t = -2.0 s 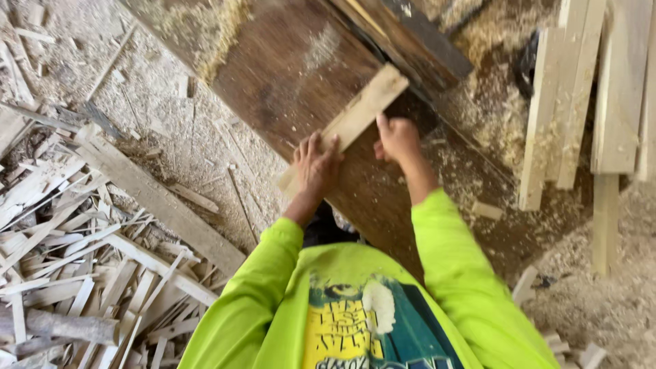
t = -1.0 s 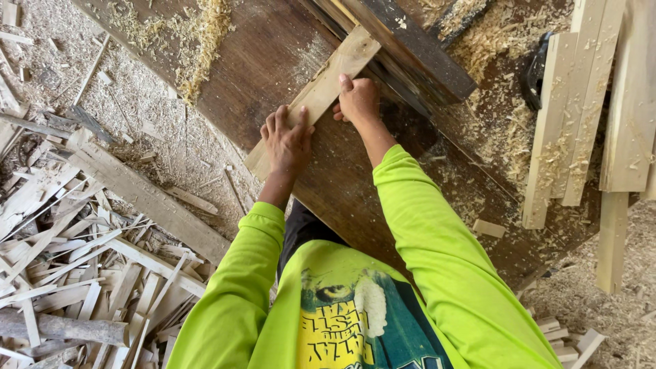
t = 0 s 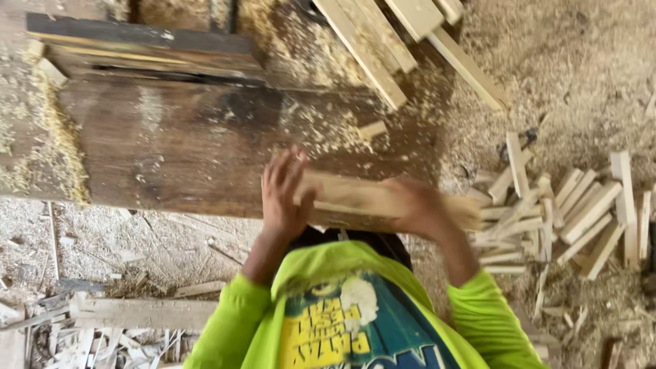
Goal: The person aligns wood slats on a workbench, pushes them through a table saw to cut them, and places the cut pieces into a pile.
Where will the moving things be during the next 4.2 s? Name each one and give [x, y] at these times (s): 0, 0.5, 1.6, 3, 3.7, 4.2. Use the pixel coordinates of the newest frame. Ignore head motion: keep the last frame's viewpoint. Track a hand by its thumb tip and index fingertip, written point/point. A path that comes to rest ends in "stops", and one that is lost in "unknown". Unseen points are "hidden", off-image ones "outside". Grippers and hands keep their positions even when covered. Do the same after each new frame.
wide pale wood slat: [412, 12] [412, 12] [313, 134] [211, 135] [181, 126] [155, 110]
left hand: [313, 186]/[305, 157] [454, 204]/[457, 177] [342, 175]/[304, 153] [227, 154]/[207, 141] [202, 147]/[180, 134] [177, 139]/[169, 135]
right hand: [390, 224]/[387, 187] [569, 194]/[617, 173] [340, 231]/[331, 216] [217, 93]/[232, 114] [186, 86]/[205, 110] [152, 119]/[158, 89]

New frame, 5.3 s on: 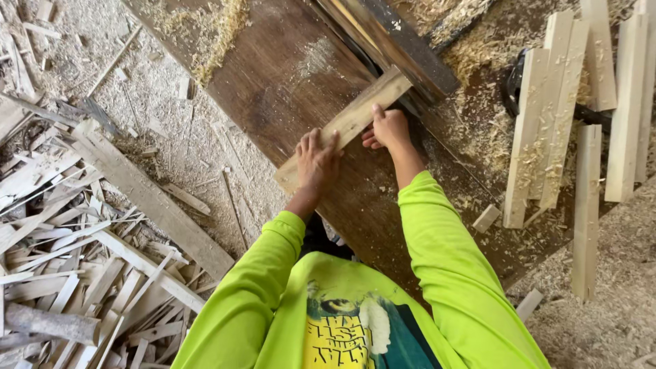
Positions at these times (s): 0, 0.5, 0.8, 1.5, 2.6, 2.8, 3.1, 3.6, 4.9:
wide pale wood slat: [343, 130] [321, 101] [314, 90] [320, 179] hidden hidden hidden hidden hidden
narrow pale wood slat: [526, 138] [526, 138] [526, 138] [526, 138] [526, 138] [528, 161] [526, 181] [392, 196] [347, 104]
left hand: [340, 152]/[335, 131] [319, 126]/[312, 105] [312, 114]/[304, 94] [313, 195]/[318, 179] [399, 242]/[407, 237] [259, 265]/[237, 256] [262, 279]/[249, 273] [384, 211]/[381, 225] [336, 124]/[326, 109]
right hand: [375, 104]/[369, 124] [351, 76]/[346, 101] [342, 64]/[338, 90] [389, 200]/[412, 174] [549, 293]/[570, 286] [504, 227]/[529, 224] [501, 241]/[488, 231] [352, 273]/[353, 258] [372, 72]/[367, 95]

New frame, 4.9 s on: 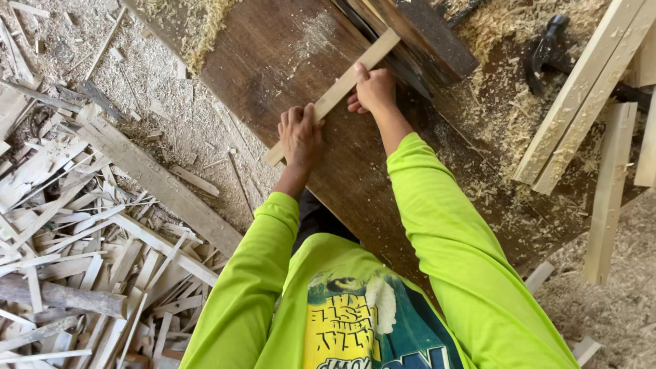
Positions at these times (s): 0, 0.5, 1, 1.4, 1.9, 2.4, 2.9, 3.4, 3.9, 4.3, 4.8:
narrow pale wood slat: [332, 97] [325, 88] [321, 80] [331, 125] [346, 108] [331, 95] [326, 92] [347, 205] [553, 351] hidden hidden
narrow pale wood slat: [576, 87] [576, 87] [576, 87] [576, 87] [576, 87] [576, 87] [576, 87] [576, 87] [576, 87] [563, 101] [435, 172]
left hand: [321, 120]/[310, 104] [311, 108]/[302, 92] [309, 105]/[295, 89] [304, 149]/[295, 123] [328, 137]/[320, 121] [315, 122]/[306, 105] [312, 117]/[303, 101] [326, 208]/[330, 193] [514, 165]/[508, 141] [551, 126]/[538, 118] [396, 198]/[392, 184]
right hand: [358, 63]/[353, 87] [346, 47]/[345, 77] [318, 43]/[329, 64] [316, 131]/[312, 117] [372, 79]/[367, 103] [357, 61]/[354, 88] [348, 51]/[347, 78] [333, 225]/[342, 181] outside outside [524, 297]/[528, 287]

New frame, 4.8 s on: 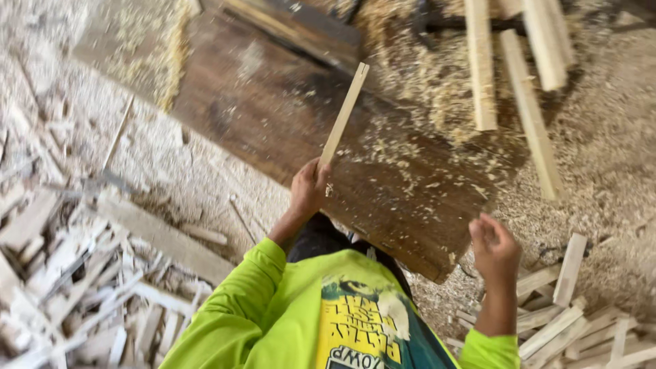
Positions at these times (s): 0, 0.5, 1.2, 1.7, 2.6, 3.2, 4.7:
narrow pale wood slat: [339, 128] [286, 138] [267, 97] [262, 86] [266, 117] [278, 96] [346, 192]
left hand: [327, 166]/[322, 158] [287, 161]/[272, 147] [266, 125]/[262, 111] [262, 116]/[259, 104] [269, 142]/[260, 128] [277, 120]/[266, 109] [324, 200]/[328, 177]
right hand: [474, 225]/[481, 218] [302, 107]/[310, 128] [286, 74]/[289, 95] [280, 66]/[284, 88] [266, 110]/[273, 107] [294, 77]/[299, 97] [344, 214]/[351, 201]

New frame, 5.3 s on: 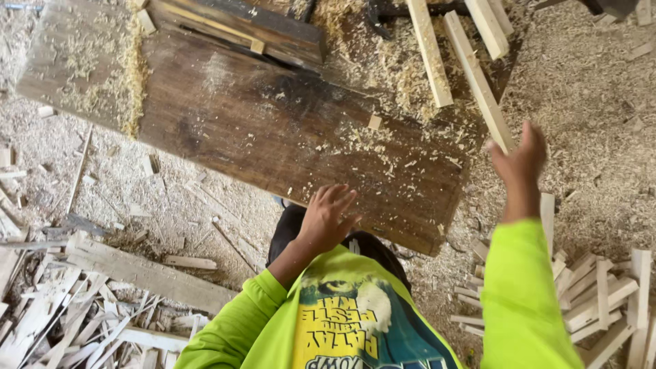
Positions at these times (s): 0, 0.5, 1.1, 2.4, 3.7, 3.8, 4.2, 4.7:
narrow pale wood slat: [481, 87] [408, 124] [301, 164] [269, 128] [236, 106] [233, 106] [246, 144] [257, 117]
left hand: [357, 217]/[351, 192] [310, 223]/[299, 206] [324, 190]/[310, 172] [268, 166]/[258, 154] [233, 140]/[223, 128] [233, 138]/[224, 128] [243, 167]/[226, 151] [262, 143]/[253, 129]
right hand: [490, 143]/[526, 123] [415, 174]/[415, 171] [329, 200]/[332, 199] [279, 105]/[290, 124] [244, 80]/[253, 100] [238, 77]/[248, 95] [246, 154]/[237, 154] [271, 94]/[277, 111]

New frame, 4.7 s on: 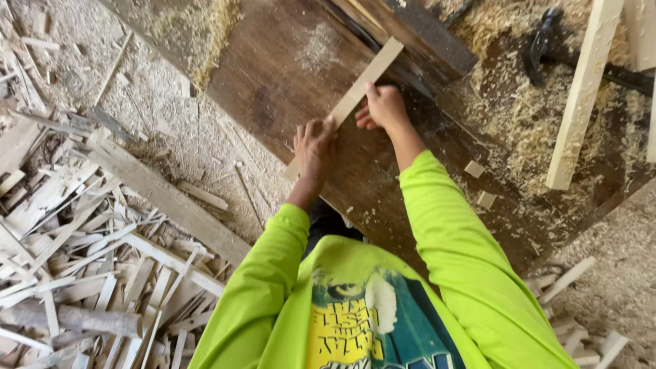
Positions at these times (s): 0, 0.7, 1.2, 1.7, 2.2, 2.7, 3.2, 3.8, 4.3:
narrow pale wood slat: [343, 108] [328, 89] [311, 111] [430, 212] outside hidden hidden hidden hidden
narrow pale wood slat: [584, 90] [584, 90] [584, 90] [584, 90] [584, 90] [615, 134] [420, 210] [359, 137] [343, 108]
left hand: [334, 136]/[332, 118] [315, 113]/[317, 98] [305, 131]/[302, 120] [412, 219]/[421, 218] [544, 161]/[537, 130] [572, 156]/[572, 144] [389, 227]/[386, 223] [345, 167]/[340, 145] [328, 134]/[324, 114]
right hand: [368, 82]/[363, 101] [352, 63]/[346, 80] [335, 87]/[342, 100] [486, 247]/[547, 233] outside [492, 350]/[496, 350] [563, 263]/[564, 257] [375, 111]/[372, 131] [361, 80]/[359, 103]

